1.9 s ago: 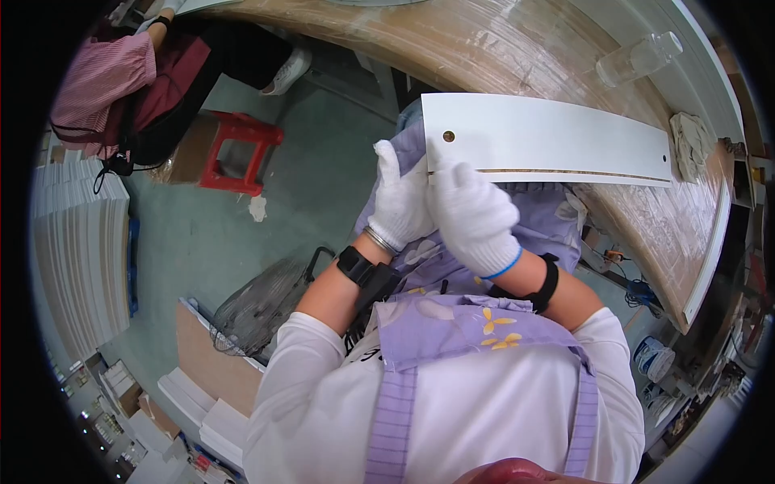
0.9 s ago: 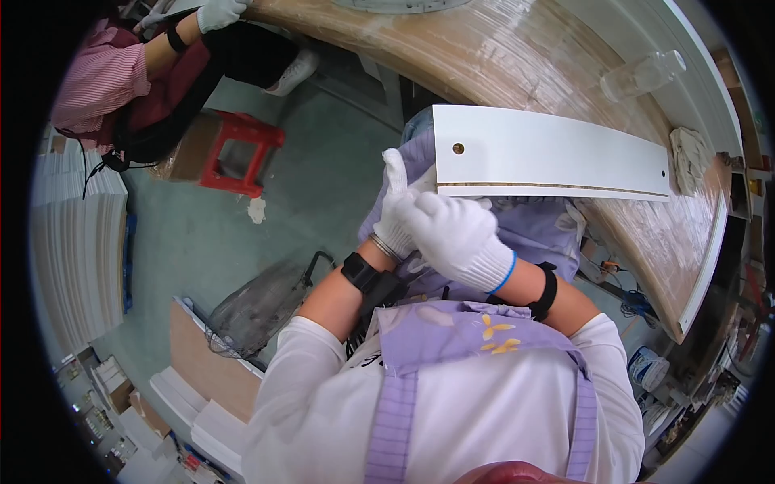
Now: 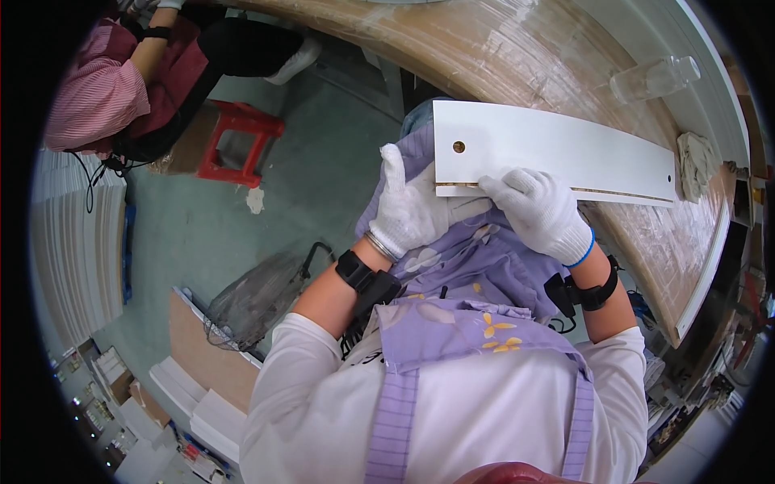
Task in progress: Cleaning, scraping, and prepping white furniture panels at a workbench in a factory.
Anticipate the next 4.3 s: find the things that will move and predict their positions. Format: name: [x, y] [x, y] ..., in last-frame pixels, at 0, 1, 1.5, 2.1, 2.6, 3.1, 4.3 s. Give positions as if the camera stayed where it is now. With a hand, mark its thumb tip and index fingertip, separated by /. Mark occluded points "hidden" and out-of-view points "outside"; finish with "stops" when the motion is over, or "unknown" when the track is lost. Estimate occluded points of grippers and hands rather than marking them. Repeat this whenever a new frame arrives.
white grooved furniture panel: [559, 152] [606, 165] [619, 167] [571, 171] [569, 175] [595, 179] [566, 208]
thin metal blade: [464, 185] [558, 96] [671, 176] [677, 167] [690, 181] stops
off-white wiping cloth: [696, 166] [696, 166] [696, 166] [696, 166] [696, 166] [696, 166] [620, 168]
left hand: [377, 146]/[468, 147] [378, 147]/[448, 148] [386, 146]/[438, 136] [357, 190]/[371, 167] [340, 176]/[368, 160] [353, 159]/[400, 148] [402, 166]/[429, 166]
right hand: [511, 201]/[490, 181] [530, 134]/[533, 114] [669, 178]/[673, 168] [672, 170]/[670, 168] [583, 141]/[614, 125] [603, 139]/[608, 113] [664, 156]/[663, 131]

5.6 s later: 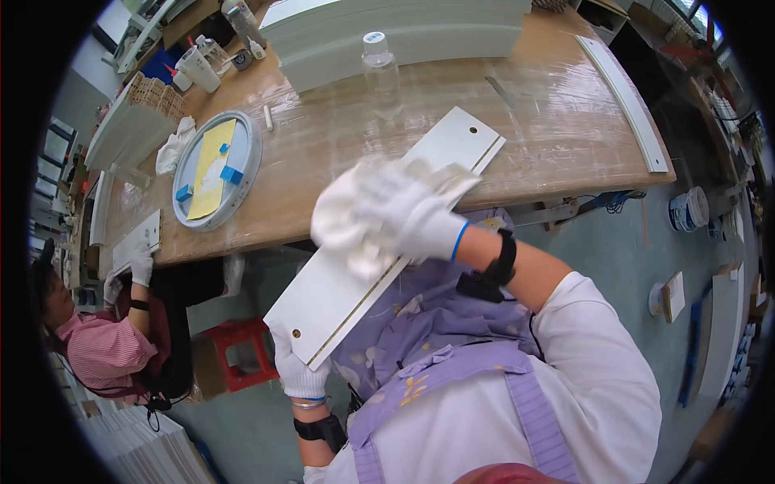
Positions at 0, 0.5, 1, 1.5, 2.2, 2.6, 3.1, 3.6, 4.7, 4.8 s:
white grooved furniture panel: [385, 230] [376, 237] [396, 186] [387, 180] stops
off-white wiping cloth: [369, 215] [459, 161] [364, 203] [401, 161] stops
left hand: [272, 322]/[296, 299] [255, 325]/[281, 295] [269, 262]/[285, 246] [315, 276]/[335, 255] outside unknown
right hand: [386, 238]/[373, 221] [452, 152]/[448, 121] [378, 195]/[363, 173] [340, 259]/[328, 235] [449, 108]/[442, 109] [454, 123]/[453, 124] stops

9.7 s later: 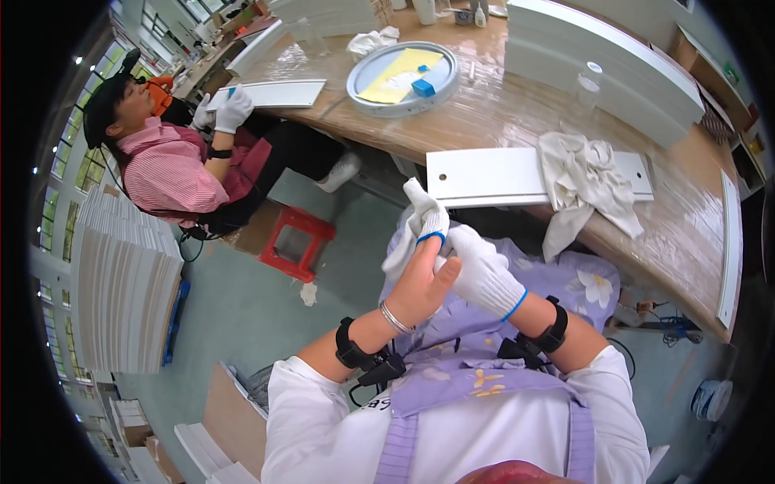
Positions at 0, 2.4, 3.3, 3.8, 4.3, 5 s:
white grooved furniture panel: [535, 177] [535, 177] [478, 172] [517, 180] [558, 189] [563, 193]
off-white wiping cloth: [584, 184] [384, 222] [459, 178] [441, 221] [529, 178] [644, 178]
left hand: [460, 264]/[445, 228] [407, 216]/[431, 204] [456, 193]/[462, 186] [465, 197]/[473, 194] [433, 211]/[447, 209] [411, 211]/[423, 211]
right hand: [432, 261]/[440, 249] [414, 203]/[395, 191] [458, 141]/[441, 132] [451, 178]/[432, 171] [500, 210]/[491, 182] [571, 223]/[565, 191]

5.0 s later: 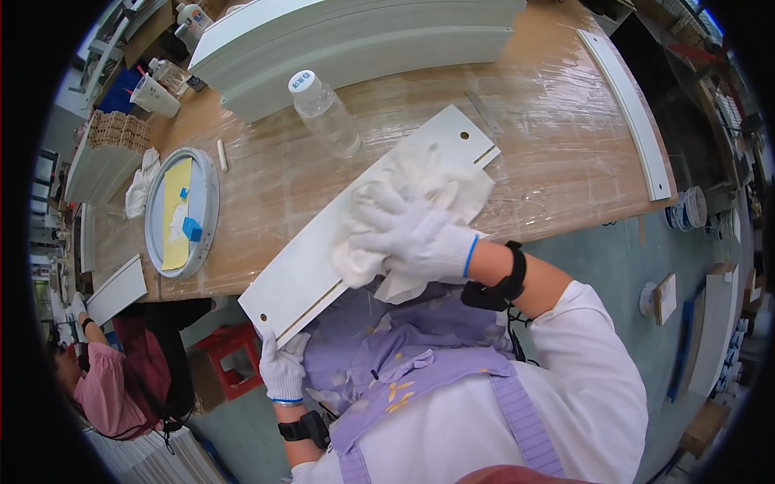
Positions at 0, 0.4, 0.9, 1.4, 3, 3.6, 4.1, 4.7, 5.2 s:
white grooved furniture panel: [369, 218] [342, 238] [300, 285] [284, 301] [260, 285] [267, 277] [273, 270] stops
off-white wiping cloth: [414, 218] [535, 165] [460, 224] [460, 224] [460, 224] hidden hidden hidden hidden
blue plastic scraper: [191, 229] [191, 229] [191, 229] [191, 229] [192, 228] [162, 254] [163, 216] [167, 214] [173, 213]
left hand: [265, 337]/[274, 322] [262, 329]/[276, 311] [251, 348]/[281, 320] [254, 343]/[286, 313] [264, 319]/[262, 288] [266, 317]/[262, 289] [274, 316]/[269, 288] stops
right hand: [390, 258]/[359, 237] [545, 121]/[537, 97] [286, 320]/[267, 280] [313, 254]/[307, 234] [201, 230]/[205, 195] [169, 236]/[168, 225] [171, 205]/[157, 192] [174, 204]/[161, 192] [180, 202]/[169, 191]

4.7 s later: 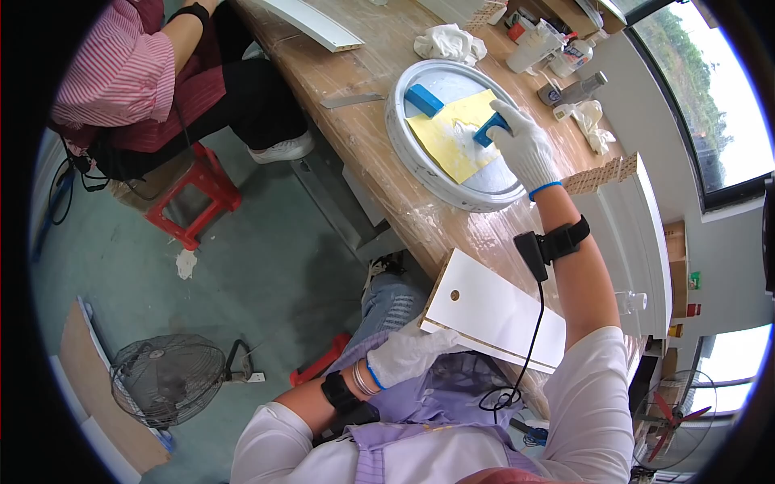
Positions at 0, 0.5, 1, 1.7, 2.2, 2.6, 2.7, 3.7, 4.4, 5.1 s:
white grooved furniture panel: [521, 322] [522, 322] [522, 319] [520, 321] [515, 327] [507, 354] [506, 354] [507, 352] [506, 352] [491, 322]
blue plastic scraper: [492, 128] [492, 137] [518, 140] [522, 149] [480, 244] [428, 329] [426, 329] [423, 332] [424, 334] [419, 341]
right hand: [494, 132]/[496, 105] [497, 142]/[499, 118] [519, 144]/[528, 124] [525, 152]/[533, 135] [501, 238]/[490, 204] [449, 325]/[415, 301] [448, 326]/[412, 302] [446, 325]/[410, 308] [449, 330]/[414, 308] [448, 333]/[410, 317]

